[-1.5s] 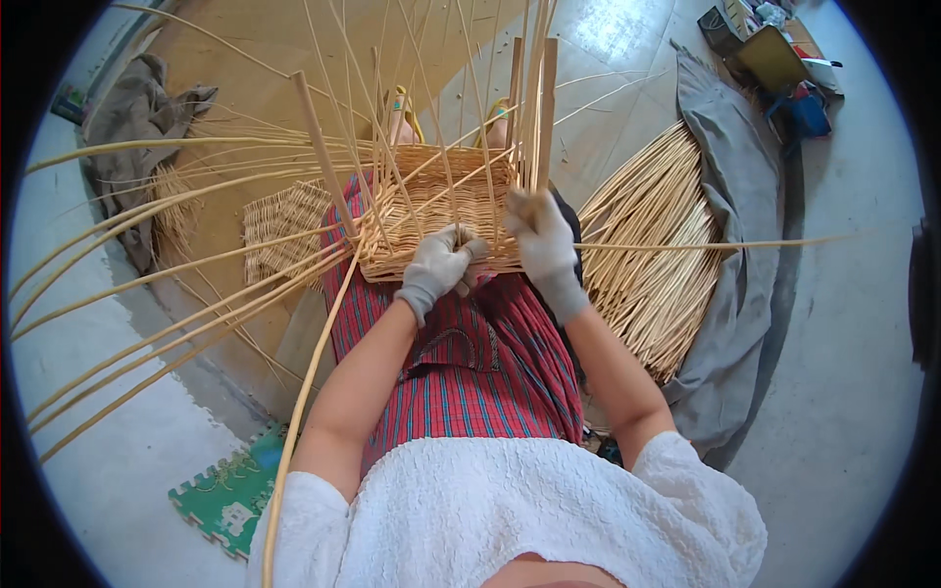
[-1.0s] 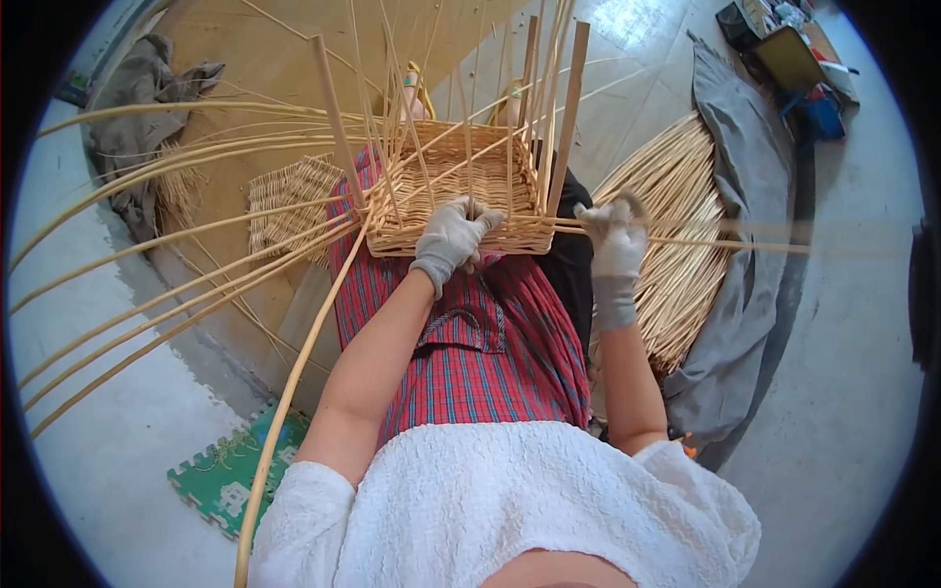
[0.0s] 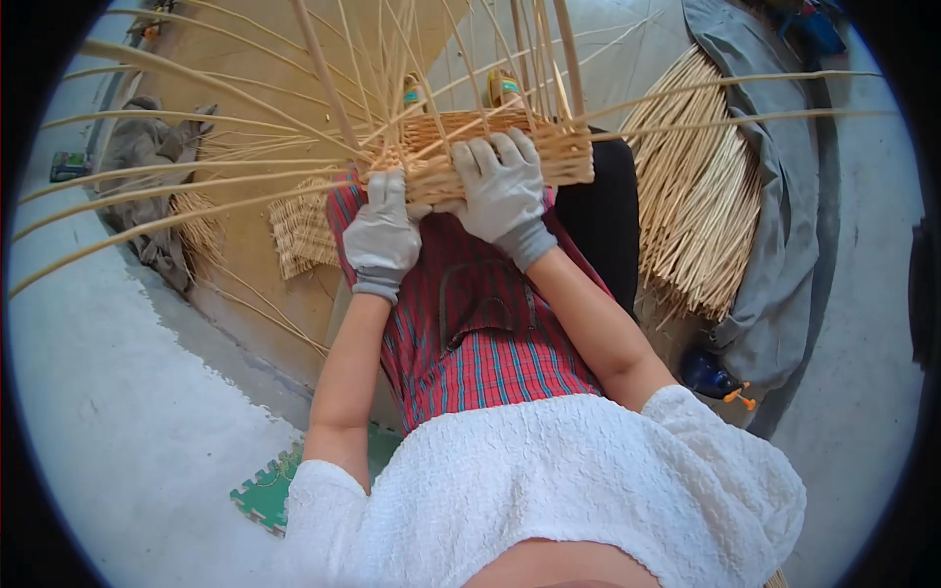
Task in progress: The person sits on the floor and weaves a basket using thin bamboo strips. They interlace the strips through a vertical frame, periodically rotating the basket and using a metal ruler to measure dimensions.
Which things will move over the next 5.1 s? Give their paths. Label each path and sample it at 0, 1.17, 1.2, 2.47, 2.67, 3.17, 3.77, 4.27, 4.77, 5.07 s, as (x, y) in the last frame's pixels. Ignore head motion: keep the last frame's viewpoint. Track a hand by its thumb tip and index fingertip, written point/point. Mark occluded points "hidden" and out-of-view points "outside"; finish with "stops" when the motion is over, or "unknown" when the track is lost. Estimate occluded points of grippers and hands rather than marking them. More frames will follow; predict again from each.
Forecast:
long thin bamboo strip: hidden hidden hidden (548, 280) (561, 319) (525, 383) (498, 397) (501, 414) (503, 413) (511, 424)
left hand: (418, 210)/(397, 172) (532, 251)/(536, 229) (544, 259)/(550, 239) (288, 286)/(277, 276) (290, 273)/(282, 267) (290, 281)/(291, 272) (295, 278)/(298, 264) (299, 272)/(306, 253) (316, 250)/(328, 227) (336, 238)/(348, 217)
right hand: (444, 205)/(460, 148) (613, 191)/(608, 193) (620, 187)/(612, 189) (449, 282)/(413, 294) (412, 329)/(379, 333) (372, 411)/(371, 416) (346, 375)/(346, 370) (365, 396)/(372, 388) (363, 390)/(368, 384) (380, 388)/(385, 381)

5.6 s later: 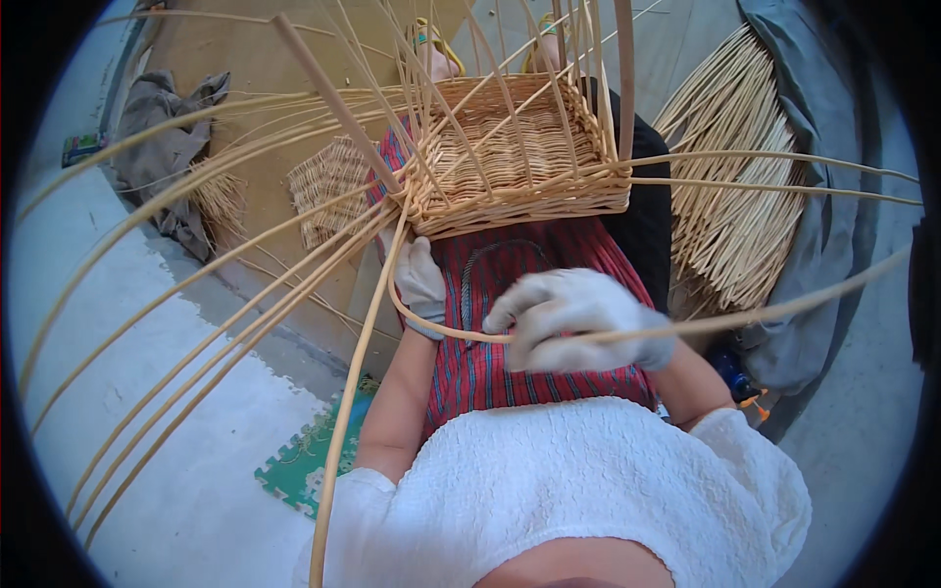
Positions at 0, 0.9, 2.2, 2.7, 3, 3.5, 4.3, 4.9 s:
long thin bamboo strip: (573, 340) (519, 382) (645, 202) (606, 300) (403, 88) outside (683, 162) (581, 38)
left hand: (413, 233)/(398, 217) (416, 240)/(438, 172) (468, 218)/(418, 174) (464, 213)/(418, 168) (460, 192)/(425, 172) (462, 195)/(429, 176) (474, 210)/(467, 196) (510, 179)/(504, 190)
right hand: (521, 366)/(518, 361) (428, 327)/(440, 329) (518, 195)/(538, 207) (524, 259)/(524, 227) (413, 110)/(389, 73) (378, 4)/outside (615, 184)/(616, 155) (576, 108)/(577, 74)

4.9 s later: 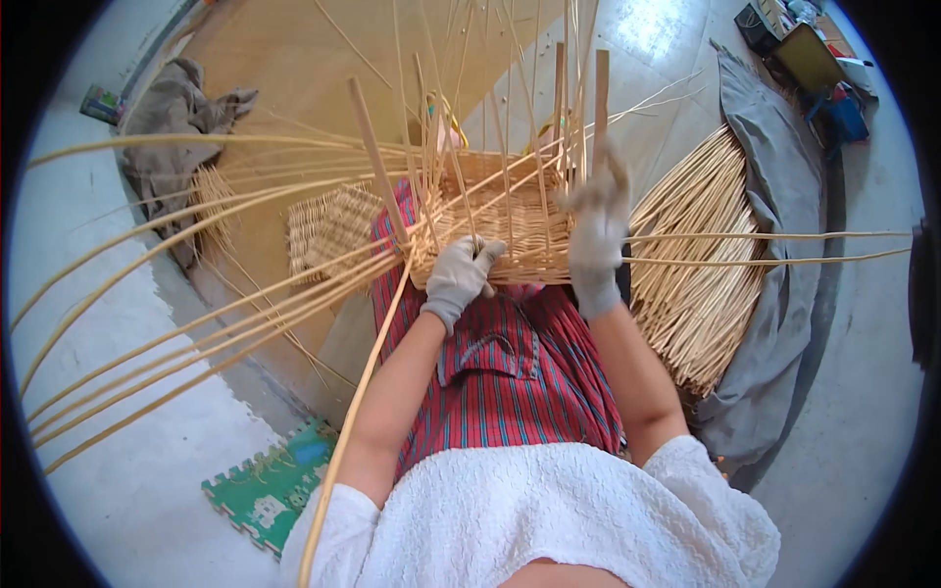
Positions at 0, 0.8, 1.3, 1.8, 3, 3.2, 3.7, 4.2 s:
woven wicker basket: (493, 220) (495, 222) (497, 220) (505, 218) (567, 161) (536, 201) (519, 234) (526, 229)
long thin bamboo strip: (579, 132) (733, 211) hidden hidden hidden hidden hidden hidden
left hand: (499, 246)/(491, 256) (564, 246)/(558, 247) (562, 241)/(553, 241) (383, 201)/(376, 176) (424, 91)/(465, 89) (361, 149)/(416, 145) (420, 283)/(406, 259) (436, 276)/(424, 246)
right hand: (566, 188)/(571, 161) (635, 222)/(650, 208) (600, 222)/(616, 193) (581, 243)/(602, 202) (631, 181)/(660, 161) (605, 236)/(639, 204) (505, 267)/(528, 217) (450, 159)/(510, 173)

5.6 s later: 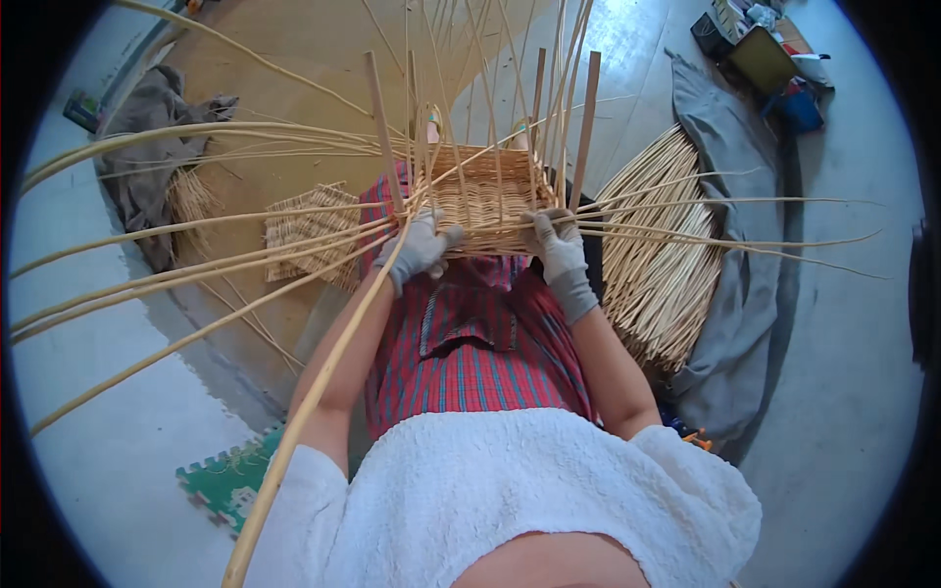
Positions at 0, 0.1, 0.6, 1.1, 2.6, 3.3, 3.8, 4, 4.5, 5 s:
woven wicker basket: (485, 203) (473, 202) (477, 204) (492, 209) (477, 183) (444, 172) (493, 183) (481, 194) (465, 202) (456, 198)
left hand: (467, 229)/(451, 220) (451, 224)/(447, 234) (457, 213)/(447, 224) (464, 188)/(437, 179) (405, 202)/(389, 174) (373, 157)/(385, 148) (388, 173)/(410, 168) (393, 169)/(414, 172) (361, 158)/(422, 159) (392, 154)/(417, 149)
right hand: (540, 214)/(541, 215) (515, 202)/(518, 193) (557, 202)/(546, 198) (599, 198)/(598, 196) (429, 222)/(427, 156) (330, 86)/(343, 113) (354, 142)/(373, 180) (364, 263)/(398, 284) (377, 322)/(414, 315) (529, 160)/(523, 178)

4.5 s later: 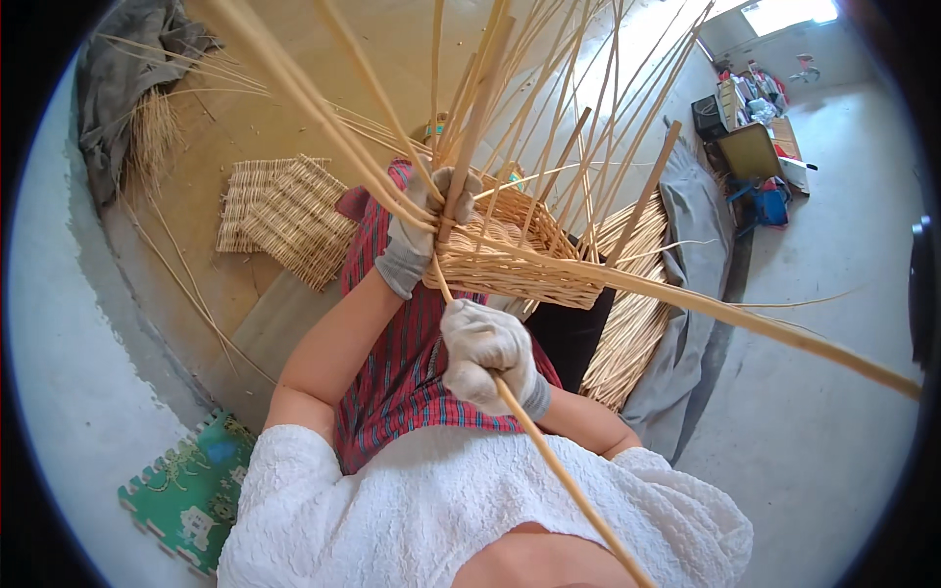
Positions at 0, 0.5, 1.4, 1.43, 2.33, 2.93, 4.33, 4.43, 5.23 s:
woven wicker basket: (512, 250) (492, 237) (518, 244) (511, 241) (499, 246) (501, 239) (506, 239) (521, 248) (494, 233)
left hand: (411, 161)/(475, 186) (442, 168)/(464, 169) (463, 246)/(439, 201) (462, 242)/(437, 198) (455, 217)/(427, 205) (506, 248)/(485, 255) (522, 217)/(496, 189) (529, 206)/(513, 180) (564, 243)/(550, 243)
right hand: (438, 381)/(475, 377) (575, 223)/(567, 240) (512, 305)/(506, 293) (521, 269)/(516, 252) (557, 103)/(556, 82) (591, 251)/(593, 244) (595, 246)/(591, 239) (622, 256)/(622, 251) (613, 225)/(624, 201)

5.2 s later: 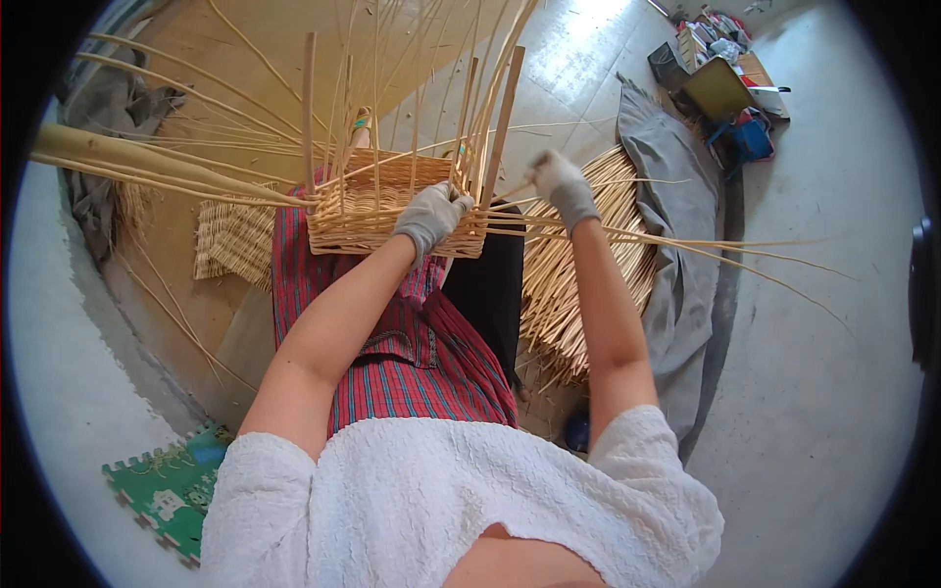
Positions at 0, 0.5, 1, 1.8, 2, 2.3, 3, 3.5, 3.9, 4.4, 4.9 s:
woven wicker basket: (397, 203) (405, 183) (464, 173) (432, 157) (408, 196) (406, 193) (421, 164) (439, 96) (433, 139) (410, 189) (404, 190)
left hand: (471, 197)/(459, 202) (295, 137)/(315, 134) (379, 104)/(404, 117) (303, 90)/(336, 94) (286, 152)/(305, 153) (391, 226)/(398, 171) (391, 189)/(406, 134) (401, 178)/(419, 120) (395, 214)/(407, 155) (382, 274)/(373, 250) (289, 262)/(287, 263)
right hand: (522, 166)/(533, 141) (467, 181)/(498, 161) (515, 181)/(536, 171) (487, 171)/(522, 160) (463, 216)/(495, 184) (411, 238)/(425, 167) (394, 271)/(396, 267) (357, 216)/(358, 218) (348, 233)/(349, 237) (387, 290)/(382, 296) (477, 225)/(483, 224)

